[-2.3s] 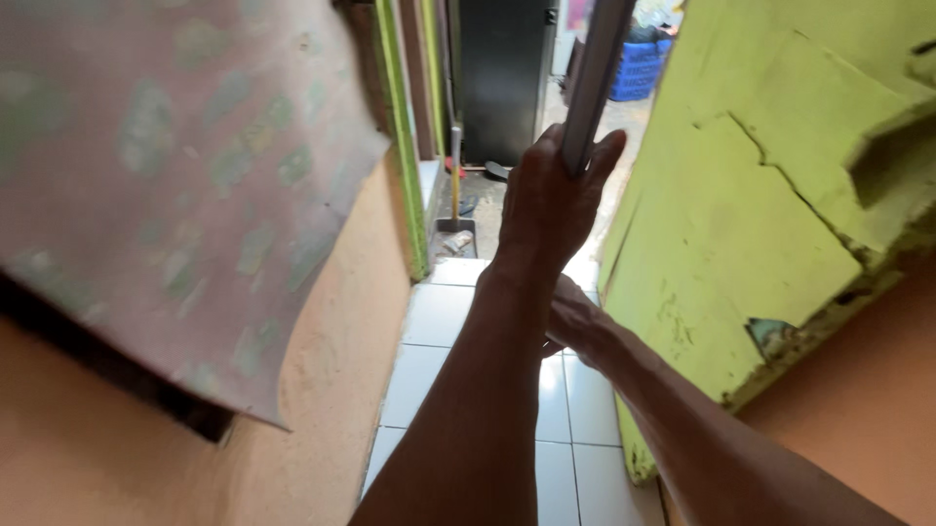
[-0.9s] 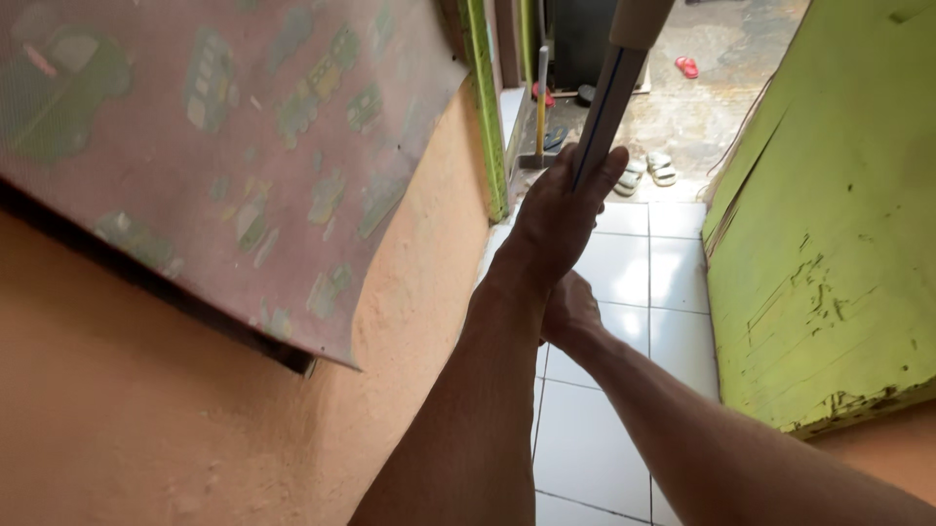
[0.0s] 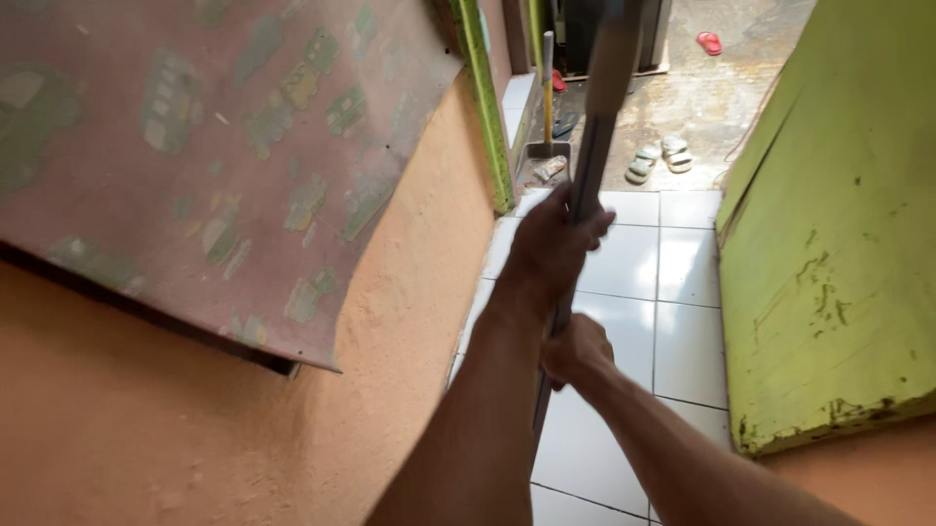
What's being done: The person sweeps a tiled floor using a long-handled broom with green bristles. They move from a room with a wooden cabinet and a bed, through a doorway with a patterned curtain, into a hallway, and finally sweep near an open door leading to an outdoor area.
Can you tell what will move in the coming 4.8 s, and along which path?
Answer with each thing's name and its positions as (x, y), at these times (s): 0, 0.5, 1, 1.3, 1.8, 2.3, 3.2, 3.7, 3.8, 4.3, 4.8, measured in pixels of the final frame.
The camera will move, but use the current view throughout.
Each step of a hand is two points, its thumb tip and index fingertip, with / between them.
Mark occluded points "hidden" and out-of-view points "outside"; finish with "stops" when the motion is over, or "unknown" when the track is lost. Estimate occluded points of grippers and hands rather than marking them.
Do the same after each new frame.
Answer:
long-handled broom with green bristles: (562, 314) (536, 196) (516, 215) (504, 155) (514, 130) (526, 101) (539, 81) (504, 54) (503, 85) (485, 243) (515, 141)
left hand: (610, 214)/(600, 214) outside/(562, 25) (489, 83)/(497, 100) (490, 13)/(492, 21) outside/(482, 6) outside outside (505, 39)/(483, 35) (516, 106)/(486, 78) (478, 270)/(478, 280) (520, 168)/(513, 174)
right hand: (533, 351)/(542, 362) (522, 198)/(526, 205) (530, 257)/(534, 262) (505, 192)/(511, 197) (531, 183)/(533, 185) (526, 135)/(527, 143) (540, 123)/(543, 130) (480, 26)/(497, 37) (471, 14)/(490, 32) (472, 215)/(470, 213) (511, 113)/(506, 104)

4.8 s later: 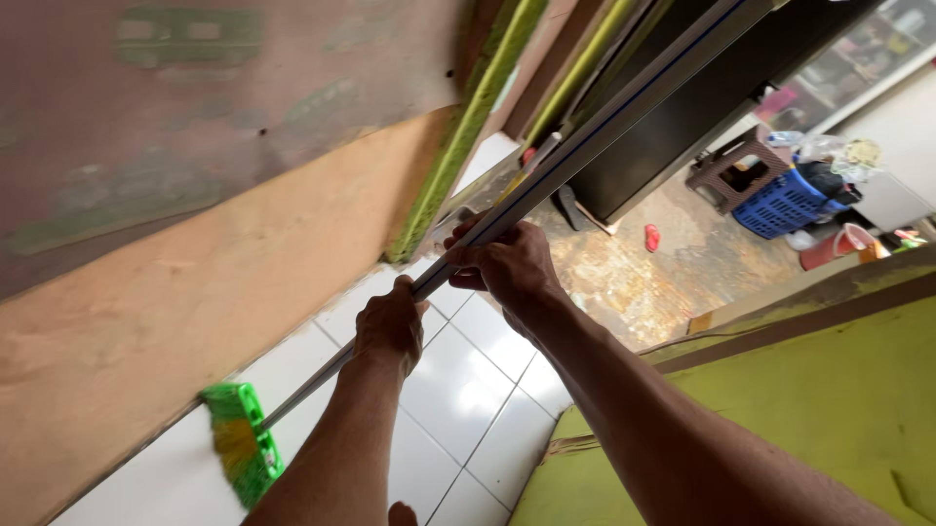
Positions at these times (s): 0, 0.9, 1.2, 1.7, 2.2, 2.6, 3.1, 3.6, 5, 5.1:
long-handled broom with green bristles: (436, 275) (495, 234) (543, 181) (474, 256) (584, 187) (596, 189) (606, 175) (603, 168) (612, 156) (617, 139)
left hand: (420, 302)/(409, 296) (475, 276)/(467, 258) (527, 210)/(505, 203) (458, 286)/(427, 297) (562, 215)/(543, 213) (577, 210)/(561, 207) (584, 190)/(578, 182) (576, 189)/(573, 172) (591, 166)/(583, 171) (596, 148)/(587, 150)
right hand: (453, 254)/(457, 233) (514, 203)/(517, 190) (571, 146)/(578, 122) (498, 217)/(500, 209) (625, 144)/(630, 137) (633, 149)/(639, 146) (640, 139)/(642, 135) (634, 133)/(640, 126) (635, 122)/(643, 113) (640, 103)/(647, 94)

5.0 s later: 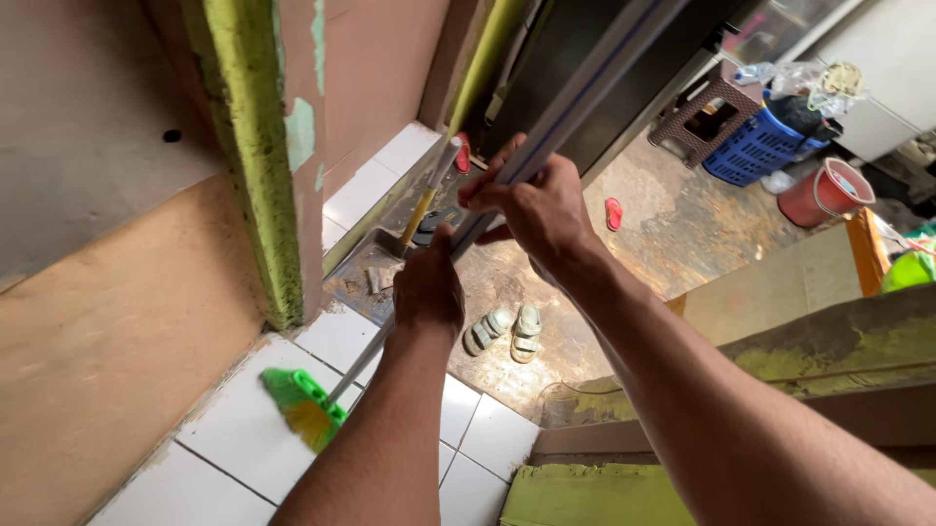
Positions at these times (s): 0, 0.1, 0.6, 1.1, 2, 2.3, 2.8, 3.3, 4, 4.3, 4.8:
long-handled broom with green bristles: (468, 234) (470, 207) (394, 230) (346, 253) (407, 142) (421, 130) (432, 84) (468, 141) (456, 206) (432, 149) (530, 188)
left hand: (448, 242)/(448, 239) (448, 216)/(445, 211) (391, 159)/(390, 146) (459, 37)/(429, 81) outside outside outside outside (511, 50)/(498, 73) outside (575, 45)/(555, 71)
right hand: (480, 192)/(490, 177) (480, 161)/(491, 142) (399, 190)/(433, 138) (309, 277)/(335, 270) (368, 141)/(395, 147) (378, 125)/(407, 122) (391, 133)/(431, 118) (443, 145)/(458, 151) (438, 264)/(442, 273) (426, 112)/(438, 149) (527, 240)/(515, 250)

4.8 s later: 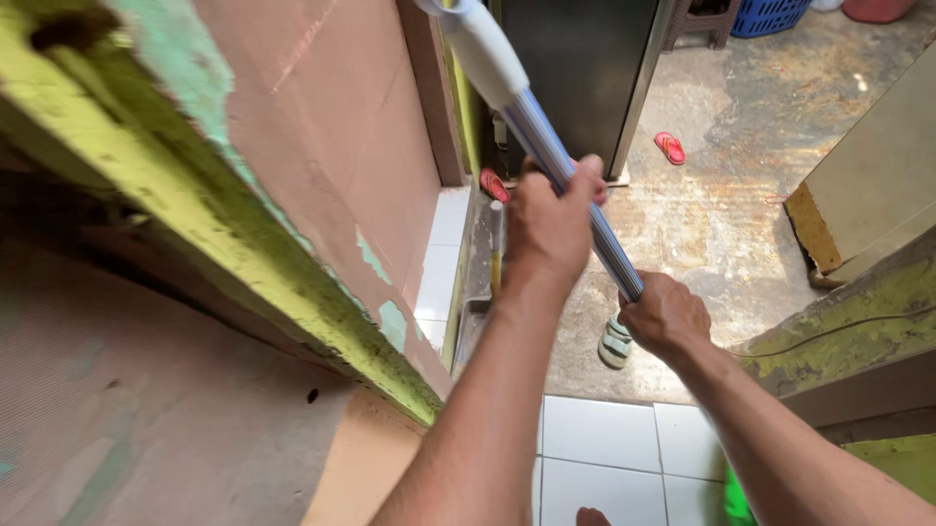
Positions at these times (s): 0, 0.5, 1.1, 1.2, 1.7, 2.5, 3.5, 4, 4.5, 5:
long-handled broom with green bristles: (614, 260) (615, 148) (672, 132) (667, 166) (654, 179) (642, 137) (596, 145) (605, 150) (624, 184) (702, 139)
left hand: (596, 147)/(585, 167) outside outside (665, 57)/(655, 73) (652, 107)/(637, 126) (668, 45)/(660, 52) (611, 56)/(602, 55) (653, 55)/(657, 26) (779, 35)/(773, 17) (618, 134)/(625, 147)
right hand: (631, 289)/(625, 302) (589, 194)/(589, 211) (646, 193)/(642, 203) (654, 219)/(654, 223) (645, 213)/(644, 218) (610, 167)/(624, 191) (572, 180)/(586, 203) (574, 171)/(586, 194) (605, 232)/(624, 224) (663, 191)/(660, 184)

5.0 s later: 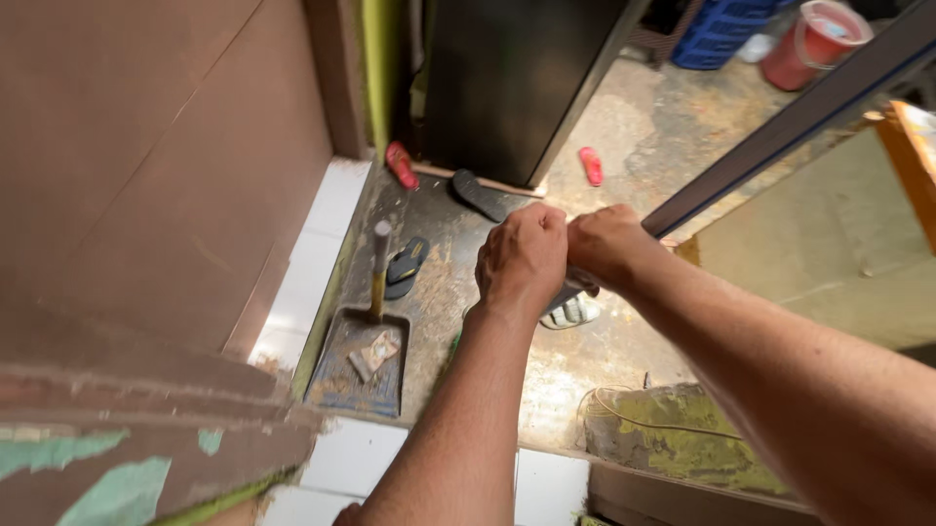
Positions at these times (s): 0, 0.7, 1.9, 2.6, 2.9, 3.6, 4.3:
long-handled broom with green bristles: (643, 231) (581, 240) (495, 249) (510, 248) (518, 248) (564, 220) (533, 269)
grey dustpan with yellow handle: (366, 348) (366, 348) (386, 310) (377, 305) (379, 305) (383, 321) (383, 321)
left hand: (552, 213)/(555, 225) (457, 265)/(447, 243) (383, 228)/(381, 208) (326, 214)/(320, 200) (308, 224)/(299, 203) (607, 184)/(601, 189) (743, 127)/(699, 160)
right hand: (585, 279)/(584, 267) (544, 259)/(553, 247) (473, 283)/(481, 272) (492, 270)/(497, 266) (502, 273)/(507, 268) (494, 303)/(492, 280) (532, 276)/(509, 264)

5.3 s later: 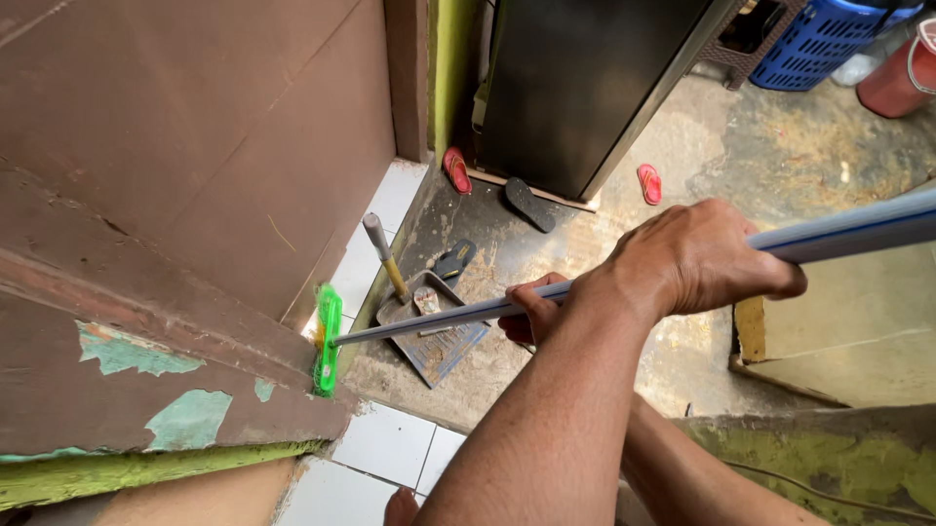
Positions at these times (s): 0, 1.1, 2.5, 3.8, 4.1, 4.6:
long-handled broom with green bristles: (548, 294) (551, 346) (625, 270) (486, 397) (466, 339) (486, 432)
left hand: (780, 289)/(733, 293) (867, 357)/(790, 355) outside/(884, 212) (534, 254)/(530, 278) (572, 85)/(543, 147) (506, 308)/(493, 327)
right hand: (509, 286)/(515, 299) (518, 331)/(525, 344) (503, 381)/(500, 353) (473, 413)/(478, 423) (425, 342)/(462, 353) (477, 460)/(479, 467)

